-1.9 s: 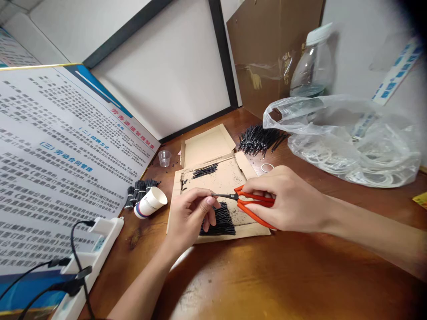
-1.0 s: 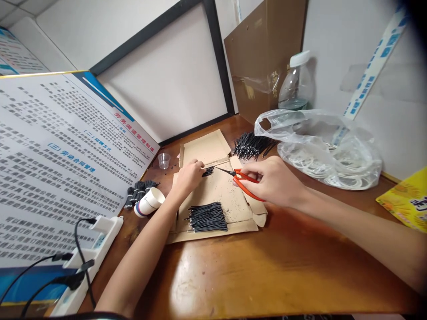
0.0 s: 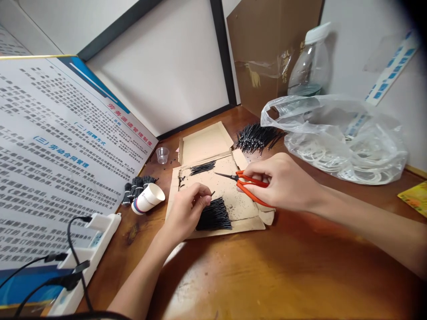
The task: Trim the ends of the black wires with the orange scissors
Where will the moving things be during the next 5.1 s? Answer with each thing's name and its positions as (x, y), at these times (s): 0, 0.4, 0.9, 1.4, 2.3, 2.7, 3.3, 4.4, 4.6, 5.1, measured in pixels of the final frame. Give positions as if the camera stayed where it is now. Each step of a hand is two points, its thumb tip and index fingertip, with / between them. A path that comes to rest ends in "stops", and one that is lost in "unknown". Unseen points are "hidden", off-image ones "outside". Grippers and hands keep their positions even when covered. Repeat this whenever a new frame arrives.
orange-handled scissors: (244, 180) (243, 195) (243, 195) (241, 198) (241, 197) (242, 195) (242, 194) (241, 190) (242, 187) (248, 167)
short black wire: (207, 198) (206, 193) (205, 194) (206, 197) (206, 197) (207, 194) (207, 194) (206, 195) (206, 194) (205, 164)
left hand: (209, 197)/(210, 199) (210, 195)/(216, 199) (212, 196)/(213, 200) (213, 198)/(210, 203) (212, 198)/(213, 203) (211, 196)/(215, 199) (210, 197)/(215, 200) (207, 195)/(215, 199) (207, 194)/(215, 197) (201, 167)/(204, 171)
right hand: (240, 182)/(248, 188) (242, 195)/(249, 200) (242, 197)/(247, 202) (241, 198)/(249, 206) (243, 197)/(249, 205) (245, 196)/(251, 203) (246, 197)/(252, 203) (239, 189)/(247, 199) (239, 186)/(248, 193) (245, 167)/(258, 176)

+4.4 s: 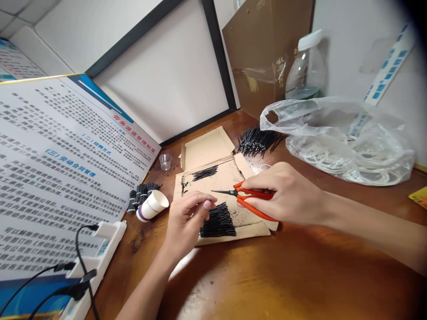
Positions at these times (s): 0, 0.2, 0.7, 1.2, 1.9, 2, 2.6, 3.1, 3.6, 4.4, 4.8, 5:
orange-handled scissors: (244, 196) (244, 192) (250, 172) (249, 177) (247, 188) (246, 191) (242, 207) (241, 208) (240, 206) (242, 210) stops
short black wire: (209, 201) (209, 200) (208, 170) hidden hidden hidden hidden hidden hidden hidden hidden hidden
left hand: (210, 201)/(217, 204) (210, 200)/(217, 203) (204, 172)/(207, 176) (214, 204)/(213, 208) (206, 206)/(209, 209) (206, 205)/(211, 205) (211, 207)/(215, 216) (211, 208)/(218, 215) (213, 209)/(220, 213) (214, 211)/(212, 216) stops
right hand: (241, 194)/(250, 205) (241, 191)/(250, 198) (246, 172)/(260, 181) (243, 179)/(253, 184) (242, 190)/(249, 194) (241, 192)/(248, 196) (240, 208)/(242, 211) (240, 208)/(243, 215) (239, 207)/(246, 216) (240, 212)/(247, 219) (242, 208)/(252, 218) (242, 213)/(250, 219)

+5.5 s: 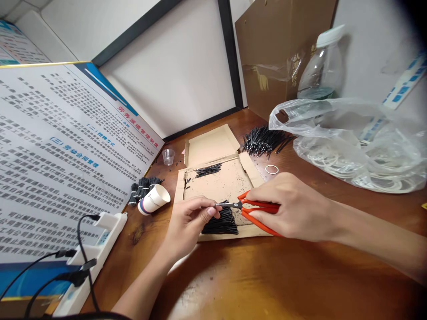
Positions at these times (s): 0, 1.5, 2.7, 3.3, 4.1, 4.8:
orange-handled scissors: (247, 207) (251, 182) (252, 182) (249, 190) (246, 202) (247, 202)
left hand: (217, 207)/(220, 215) (205, 186)/(208, 189) (209, 199)/(211, 206) (213, 197)/(217, 200) (212, 200)/(218, 196) (213, 201)/(216, 201)
right hand: (248, 207)/(259, 218) (247, 185)/(260, 193) (247, 184)/(255, 189) (243, 191)/(252, 196) (245, 204)/(248, 208) (246, 203)/(249, 208)

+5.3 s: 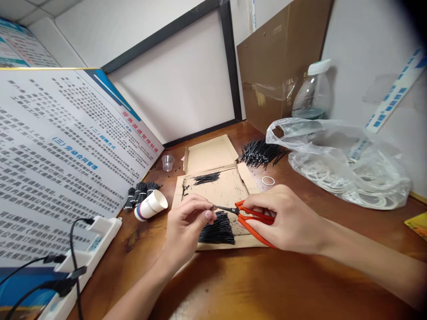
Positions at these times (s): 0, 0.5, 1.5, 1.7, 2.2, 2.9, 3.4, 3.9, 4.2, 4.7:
orange-handled scissors: (245, 214) (246, 212) (246, 214) (245, 214) (245, 215) (245, 215) (248, 198) (252, 182) (252, 186) (251, 192)
short black wire: (211, 209) (211, 208) (211, 209) (211, 209) (212, 211) (212, 211) (205, 201) (207, 173) hidden hidden
left hand: (213, 210)/(217, 213) (213, 210)/(220, 212) (215, 211)/(217, 213) (217, 213)/(217, 215) (217, 213)/(217, 214) (216, 212)/(217, 215) (207, 202)/(213, 203) (204, 173)/(206, 177) (194, 193)/(196, 189) (211, 217)/(213, 223)
right hand: (243, 216)/(251, 222) (245, 213)/(250, 220) (243, 218)/(249, 223) (244, 218)/(252, 226) (242, 216)/(256, 228) (244, 217)/(254, 227) (246, 197)/(252, 205) (250, 184)/(267, 194) (248, 188)/(260, 196) (246, 193)/(254, 198)

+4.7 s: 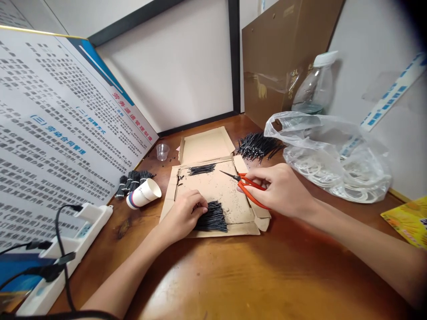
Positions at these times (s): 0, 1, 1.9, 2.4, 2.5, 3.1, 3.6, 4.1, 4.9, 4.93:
orange-handled scissors: (246, 183) (237, 207) stops
right hand: (241, 184)/(247, 190) (235, 207)/(236, 211) (234, 209)/(239, 214) (236, 205)/(238, 210) (235, 207)/(238, 211) (235, 209)/(238, 213) (235, 210)/(246, 219) (236, 211)/(242, 216) (236, 210)/(250, 219) (236, 209)/(250, 219)

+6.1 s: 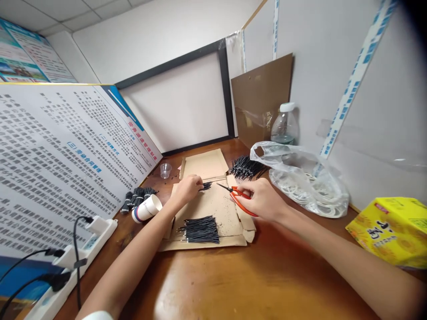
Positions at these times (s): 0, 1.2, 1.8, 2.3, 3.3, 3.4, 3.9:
orange-handled scissors: (236, 194) (233, 211) (230, 222) stops
left hand: (201, 185)/(201, 187) (198, 220)/(200, 225) (202, 215)/(205, 220) (205, 216)/(206, 223) (203, 217)/(204, 221) stops
right hand: (235, 195)/(245, 202) (229, 211)/(235, 217) (227, 222)/(230, 228) (228, 230)/(229, 231) (227, 226)/(227, 229) (226, 227)/(226, 229) (227, 228)/(224, 227)

